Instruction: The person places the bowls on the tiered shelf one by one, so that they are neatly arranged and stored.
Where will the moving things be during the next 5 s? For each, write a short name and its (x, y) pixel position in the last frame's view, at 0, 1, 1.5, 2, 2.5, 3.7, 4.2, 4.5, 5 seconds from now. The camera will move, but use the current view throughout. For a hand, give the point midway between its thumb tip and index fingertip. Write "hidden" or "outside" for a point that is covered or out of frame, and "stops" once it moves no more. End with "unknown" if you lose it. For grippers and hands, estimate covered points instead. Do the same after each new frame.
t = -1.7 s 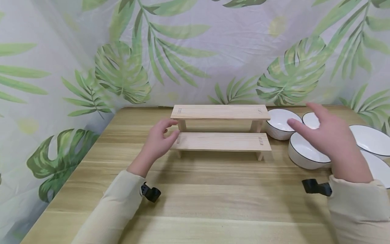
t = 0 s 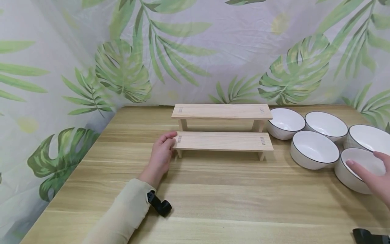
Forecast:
white bowl with black rim: (361, 171) (359, 169) (359, 168) (365, 167) (369, 161) (351, 140) (326, 133) (313, 128) (285, 123)
right hand: (356, 158) (347, 161) (351, 161) (359, 157) (363, 151) (345, 133) (316, 128) (300, 123) (273, 118)

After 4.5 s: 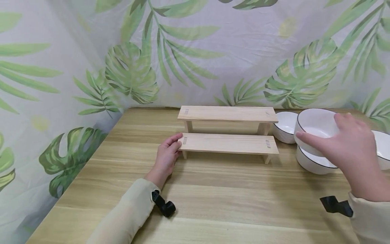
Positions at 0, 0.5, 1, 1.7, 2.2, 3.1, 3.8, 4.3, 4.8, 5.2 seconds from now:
white bowl with black rim: (319, 131) (291, 125) (264, 119) (230, 114) (207, 111) (185, 104) stops
right hand: (306, 127) (278, 121) (253, 114) (219, 110) (197, 108) (175, 104) (172, 100) (173, 98) (179, 92) (184, 89)

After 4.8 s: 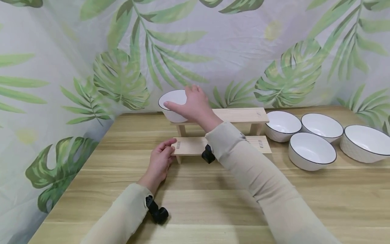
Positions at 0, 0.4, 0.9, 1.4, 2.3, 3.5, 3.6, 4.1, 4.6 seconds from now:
right hand: (169, 96) (174, 93) (191, 90) (224, 93) (295, 113) (303, 142) (301, 144) (300, 146) (301, 148)

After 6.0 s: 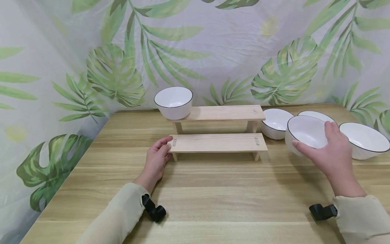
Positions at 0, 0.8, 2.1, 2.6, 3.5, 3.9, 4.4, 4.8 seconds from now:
white bowl with black rim: (308, 135) (291, 122) (240, 107) (225, 103) (213, 102) stops
right hand: (300, 134) (283, 117) (233, 101) (218, 97) (205, 96) (203, 97) (203, 94) (207, 90)

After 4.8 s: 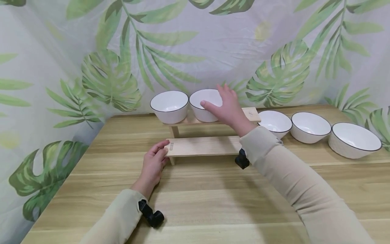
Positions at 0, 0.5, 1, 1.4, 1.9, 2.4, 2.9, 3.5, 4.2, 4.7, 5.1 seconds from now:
right hand: (203, 94) (214, 90) (230, 87) (248, 86) (275, 90) (300, 96) (330, 104) (356, 120) (351, 135) (349, 135) unknown

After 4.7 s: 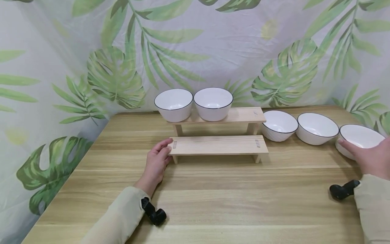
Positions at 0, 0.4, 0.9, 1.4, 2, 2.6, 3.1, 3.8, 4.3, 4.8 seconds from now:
white bowl with black rim: (361, 142) (361, 142) (361, 142) (364, 138) (367, 123) (352, 111) (327, 106) (285, 108) (268, 105) (259, 104)

